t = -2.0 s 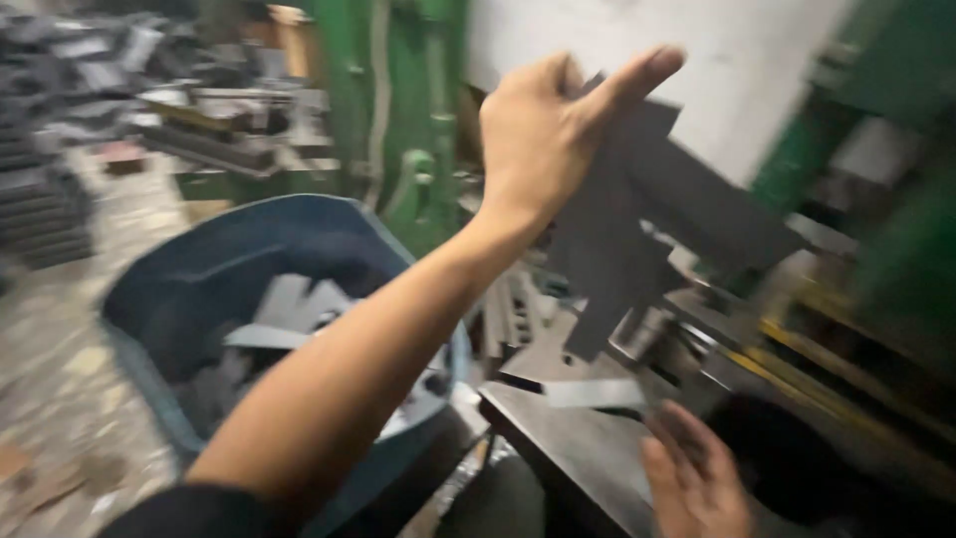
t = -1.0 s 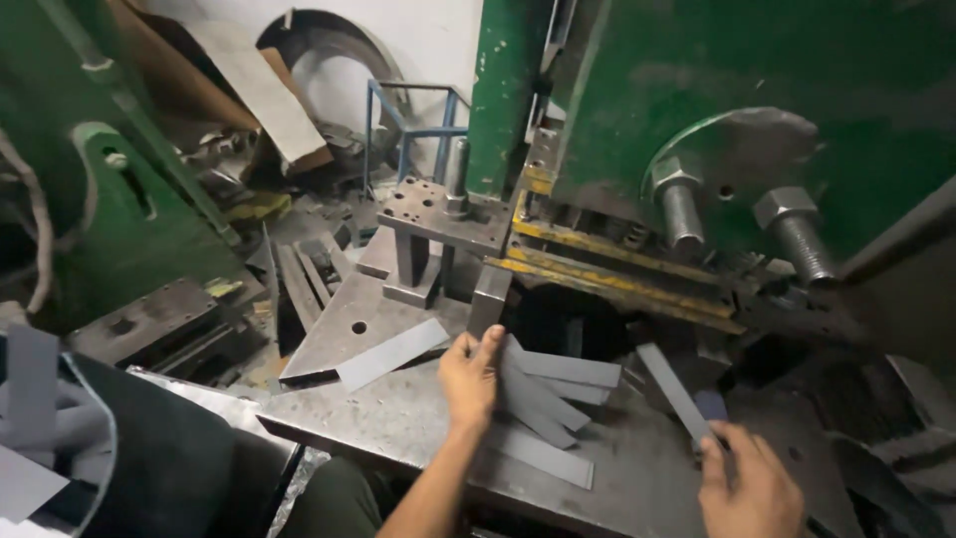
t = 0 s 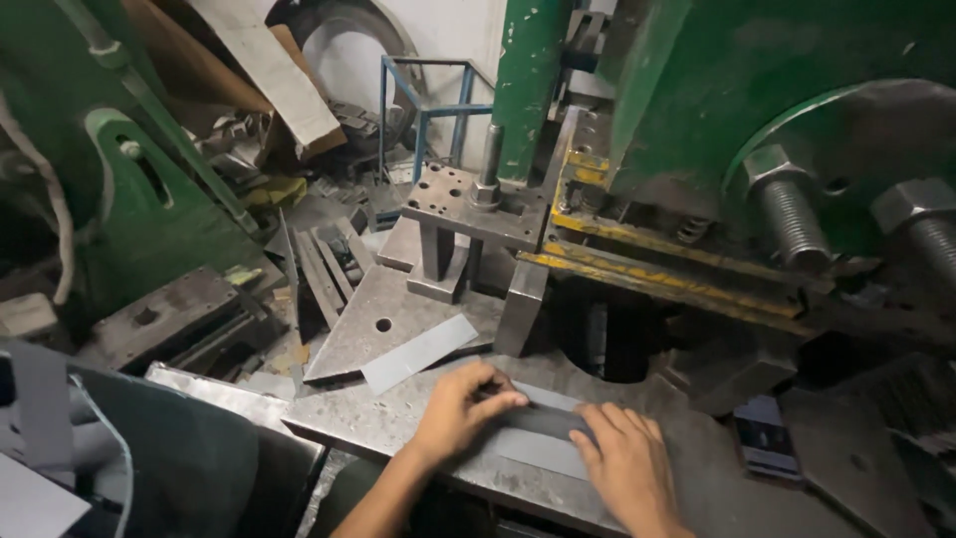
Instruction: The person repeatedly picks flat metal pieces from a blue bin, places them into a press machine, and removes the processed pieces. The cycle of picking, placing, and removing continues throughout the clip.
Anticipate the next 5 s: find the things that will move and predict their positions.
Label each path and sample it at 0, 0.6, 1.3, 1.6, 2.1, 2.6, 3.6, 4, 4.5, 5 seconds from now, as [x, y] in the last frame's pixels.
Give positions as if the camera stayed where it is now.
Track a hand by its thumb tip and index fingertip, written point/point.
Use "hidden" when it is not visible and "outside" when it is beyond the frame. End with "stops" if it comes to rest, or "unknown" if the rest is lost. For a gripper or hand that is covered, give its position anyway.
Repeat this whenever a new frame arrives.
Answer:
bunch of grey metal strips: [541, 421] [560, 422] [568, 429] [552, 432] [546, 428] [563, 438] [586, 477] [557, 474] [558, 481] [564, 456]
single grey metal strip: hidden hidden hidden [533, 391] [391, 345] [413, 363] stops
left hand: [521, 401]/[508, 396] [526, 421]/[536, 406] [521, 417]/[529, 409] [447, 371]/[461, 369] [360, 346]/[320, 306] [524, 468]/[530, 383] [548, 493]/[567, 440] [531, 491]/[538, 433] [529, 512]/[536, 443] [539, 460]/[529, 438]
right hand: [577, 437]/[581, 409] [590, 440]/[593, 417] [596, 452]/[606, 402] [598, 450]/[603, 410] [584, 448]/[594, 413] [573, 479]/[587, 418] [599, 506]/[607, 455] [579, 492]/[576, 453] [558, 534]/[582, 456] [584, 477]/[592, 452]

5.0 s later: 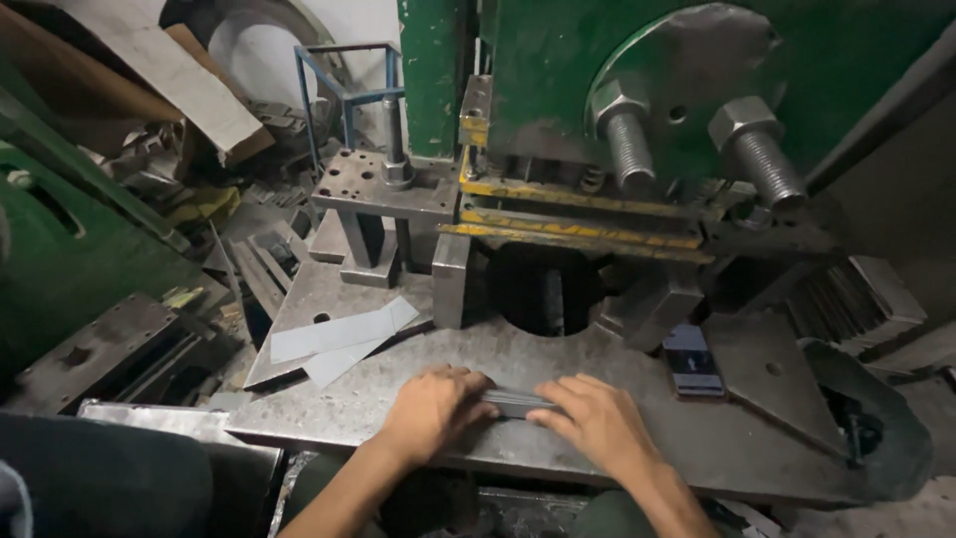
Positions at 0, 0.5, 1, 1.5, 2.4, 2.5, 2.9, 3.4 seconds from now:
bunch of grey metal strips: [515, 402] [523, 401] [525, 407] [514, 404] [482, 372] [460, 354] [458, 352] [471, 341]
left hand: [492, 409]/[481, 391] [500, 418]/[500, 362] [500, 414]/[503, 397] [481, 418]/[478, 373] [450, 402]/[441, 400] [438, 383]/[432, 394] [411, 371]/[391, 348] [455, 370]/[451, 336]
right hand: [535, 417]/[541, 393] [543, 420]/[552, 382] [551, 420]/[546, 399] [552, 419]/[548, 398] [566, 404]/[589, 358] [565, 402]/[584, 359] [563, 405]/[580, 365] [564, 403]/[580, 367]

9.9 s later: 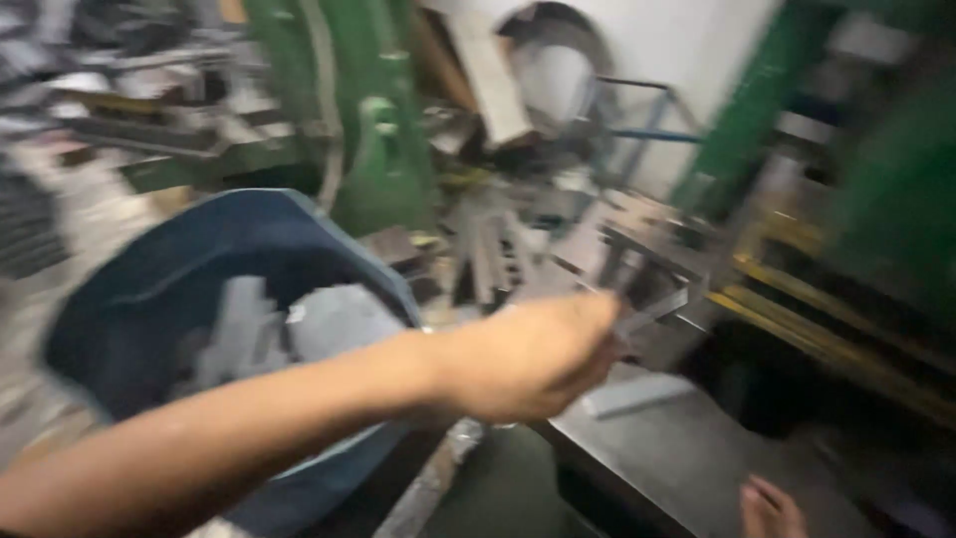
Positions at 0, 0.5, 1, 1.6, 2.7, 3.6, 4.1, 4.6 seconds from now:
bunch of grey metal strips: [645, 317] [676, 461] [685, 473] [701, 484] [650, 387] [649, 384] [630, 386] [634, 389]
left hand: [592, 377]/[596, 348] [716, 473]/[711, 464] [700, 498]/[707, 476] [673, 489]/[675, 453] [620, 399]/[614, 398] [601, 410]/[603, 386] [588, 417]/[567, 369] [605, 421]/[573, 386]
right hand: [762, 503]/[757, 492] [763, 536]/[818, 517] [733, 512]/[752, 486] [740, 512]/[740, 494] [713, 451]/[727, 438] [715, 467]/[717, 455] [666, 401]/[687, 373] [686, 403]/[695, 374]

